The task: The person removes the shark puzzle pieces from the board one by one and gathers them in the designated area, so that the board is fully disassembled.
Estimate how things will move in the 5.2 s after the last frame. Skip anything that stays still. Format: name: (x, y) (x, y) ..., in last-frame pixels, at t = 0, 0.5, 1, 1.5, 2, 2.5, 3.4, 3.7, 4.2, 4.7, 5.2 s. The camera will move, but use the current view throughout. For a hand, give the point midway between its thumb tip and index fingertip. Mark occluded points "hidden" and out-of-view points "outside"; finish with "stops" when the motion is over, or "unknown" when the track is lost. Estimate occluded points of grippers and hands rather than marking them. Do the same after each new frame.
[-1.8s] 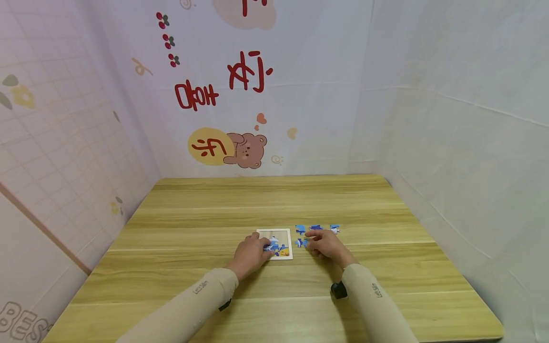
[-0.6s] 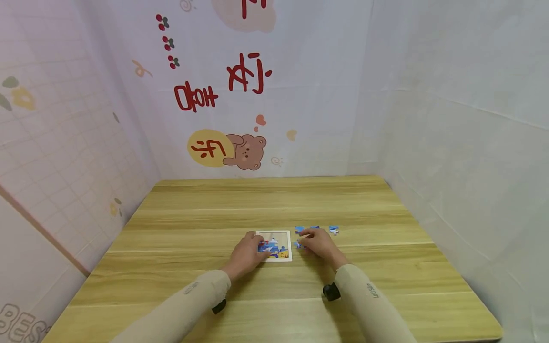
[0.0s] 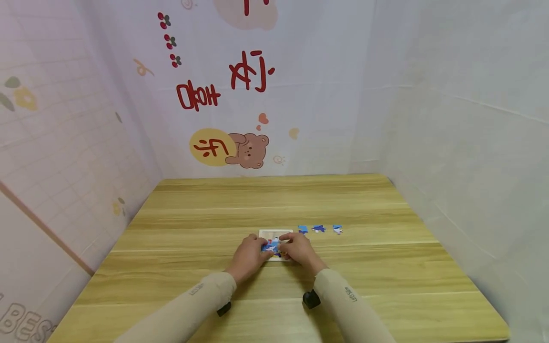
blue and white shark puzzle piece: (274, 245) (275, 245) (275, 244) (274, 243) (274, 242) (288, 229) (313, 226) (320, 231) (320, 241) stops
right hand: (277, 246) (278, 247) (277, 244) (276, 243) (276, 241) (289, 229) (317, 226) (325, 230) (325, 240) stops

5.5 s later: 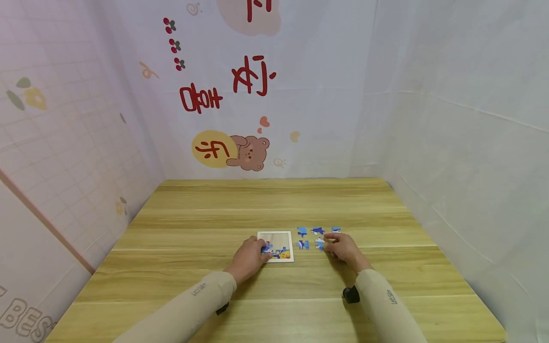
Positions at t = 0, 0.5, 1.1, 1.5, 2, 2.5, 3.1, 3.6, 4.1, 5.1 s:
blue and red puzzle piece: (266, 247) (266, 247) (266, 247) (266, 247) (265, 245) (264, 243) (263, 244) (268, 241) (290, 233) (326, 232)
right hand: (325, 244) (312, 236) (273, 244) (271, 248) (270, 249) (268, 245) (265, 247) (272, 241) (295, 234) (333, 233)

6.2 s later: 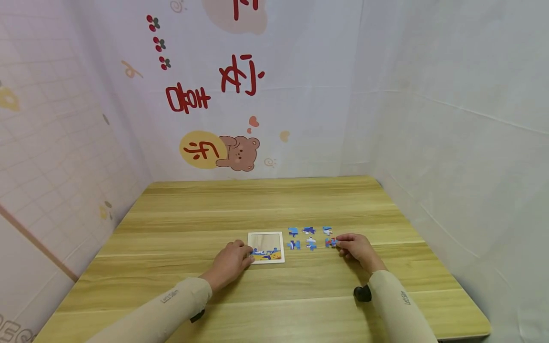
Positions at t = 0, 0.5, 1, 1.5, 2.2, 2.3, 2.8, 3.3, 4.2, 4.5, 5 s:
blue and orange corner puzzle piece: (276, 255) (276, 255) (276, 255) (276, 255) (276, 255) (275, 255) (276, 254) (275, 252) (285, 249) (295, 256) (297, 259)
left hand: (252, 259) (251, 259) (251, 259) (252, 258) (262, 258) stops
right hand: (338, 244) (338, 244) (339, 243) (318, 237) (278, 253) (277, 253) (276, 253) (275, 254) (285, 252) (297, 258) (298, 262)

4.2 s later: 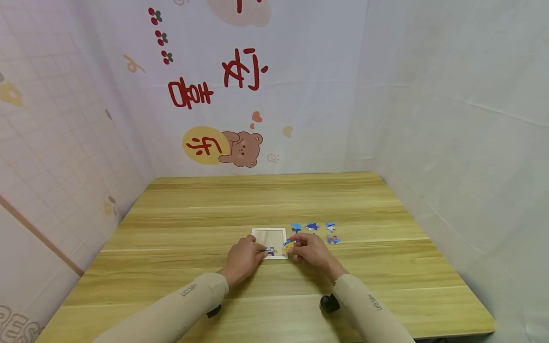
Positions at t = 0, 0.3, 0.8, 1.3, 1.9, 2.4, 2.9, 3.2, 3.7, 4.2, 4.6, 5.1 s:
blue and orange corner puzzle piece: (289, 246) (299, 253) (301, 255) (301, 256) (300, 256) hidden hidden hidden hidden hidden hidden hidden
right hand: (289, 249) (301, 254) (302, 258) (303, 260) (302, 258) (288, 253) (271, 256) (270, 257) (270, 256) (269, 253) (270, 252) (279, 248)

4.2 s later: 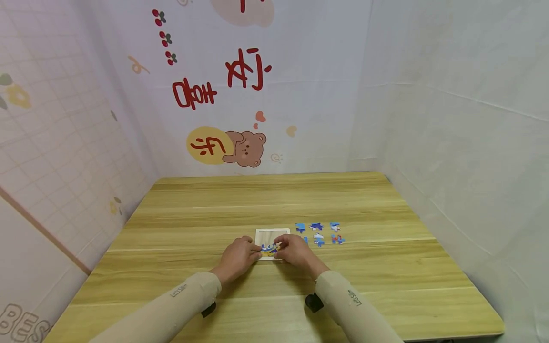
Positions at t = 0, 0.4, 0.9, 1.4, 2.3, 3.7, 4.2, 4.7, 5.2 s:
blue, purple and yellow edge puzzle piece: (274, 250) (273, 250) (280, 247) (297, 244) (321, 256) hidden (321, 256) stops
right hand: (273, 253) (274, 252) (283, 248) (300, 247) (325, 257) (311, 251) (274, 248) (265, 254) (264, 255)

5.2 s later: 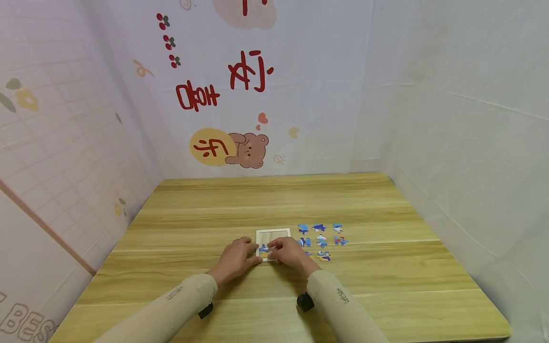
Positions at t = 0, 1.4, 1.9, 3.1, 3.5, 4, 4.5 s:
blue and yellow corner puzzle piece: (264, 252) (270, 248) (276, 245) (323, 240) (337, 246) (345, 252) (344, 257)
right hand: (267, 255) (268, 250) (275, 248) (326, 241) (340, 247) (348, 254) (347, 257)

